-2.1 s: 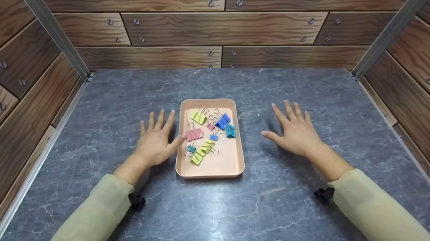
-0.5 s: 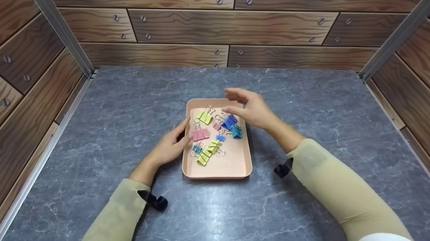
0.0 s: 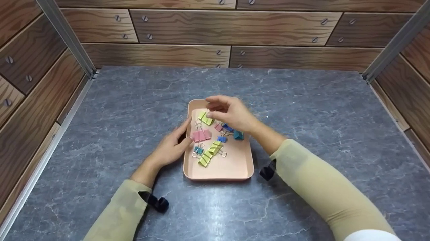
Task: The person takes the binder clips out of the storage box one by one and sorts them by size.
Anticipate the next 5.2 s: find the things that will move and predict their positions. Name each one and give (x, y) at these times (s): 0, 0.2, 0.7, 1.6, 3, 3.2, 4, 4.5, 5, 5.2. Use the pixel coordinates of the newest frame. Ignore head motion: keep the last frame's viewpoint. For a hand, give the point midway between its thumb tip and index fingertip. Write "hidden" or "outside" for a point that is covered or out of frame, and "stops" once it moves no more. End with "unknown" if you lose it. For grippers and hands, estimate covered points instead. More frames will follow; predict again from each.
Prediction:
large pink binder clip: (202, 135) (202, 135) (202, 135) (201, 137) (260, 110) (259, 111) stops
right hand: (213, 111) (208, 114) (205, 121) (206, 125) (267, 100) (267, 102) (264, 103) (265, 103) (267, 100) (271, 96)

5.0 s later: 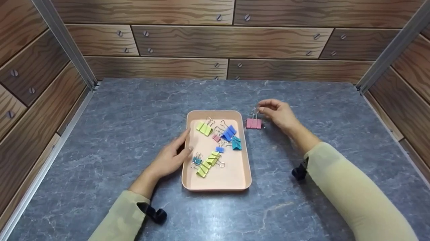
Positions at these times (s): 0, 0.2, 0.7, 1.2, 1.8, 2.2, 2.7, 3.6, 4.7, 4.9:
large blue binder clip: (229, 133) (229, 133) (229, 133) (229, 133) (229, 133) (229, 133) (229, 133) (228, 135) (229, 121) (233, 115)
right hand: (264, 110) (267, 107) (258, 97) (237, 110) (231, 120) (230, 123) (228, 124) (229, 126) (234, 114) (238, 107)

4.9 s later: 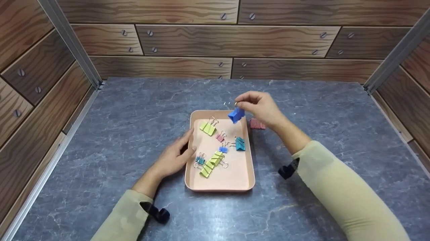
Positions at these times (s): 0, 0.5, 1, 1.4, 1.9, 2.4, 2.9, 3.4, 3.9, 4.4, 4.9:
large blue binder clip: (236, 115) (259, 104) (278, 109) (283, 114) (280, 119) (279, 122) (277, 124) stops
right hand: (242, 107) (265, 95) (284, 98) (290, 103) (289, 108) (287, 112) (285, 114) (283, 115) (284, 116) (290, 108) (277, 98)

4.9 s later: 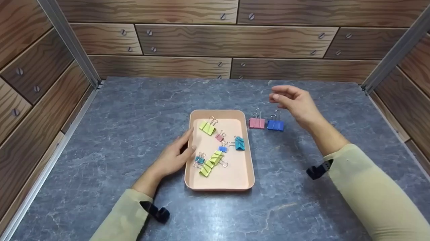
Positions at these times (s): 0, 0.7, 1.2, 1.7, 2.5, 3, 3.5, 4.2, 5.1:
large yellow-green binder clip: (207, 128) (207, 128) (207, 128) (207, 128) (207, 128) (207, 128) (207, 128) (207, 125) (229, 116)
right hand: (276, 97) (241, 101) (228, 110) (224, 114) (220, 120) (219, 121) (218, 123) (219, 120) (237, 108)

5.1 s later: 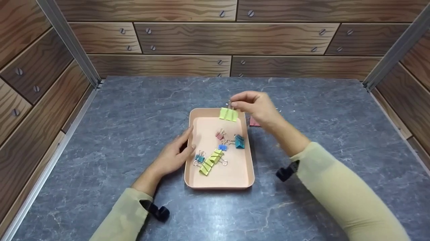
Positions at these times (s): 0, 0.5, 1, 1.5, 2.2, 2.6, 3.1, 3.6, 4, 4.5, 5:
large yellow-green binder clip: (228, 114) (265, 112) (287, 114) (296, 119) (299, 123) (297, 124) stops
right hand: (237, 106) (272, 104) (294, 105) (303, 110) (304, 115) (303, 116) (302, 117) (301, 117) (302, 117) (305, 106) (275, 111)

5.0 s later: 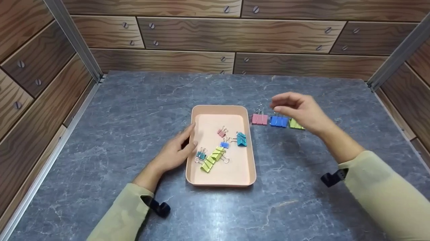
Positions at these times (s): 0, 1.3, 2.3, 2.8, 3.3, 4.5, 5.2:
medium yellow-green binder clip: (218, 153) (218, 153) (218, 155) (222, 158) (220, 154) (249, 133) (266, 135)
right hand: (278, 109) (232, 154) (229, 159) (231, 160) (233, 156) (258, 126) (270, 126)

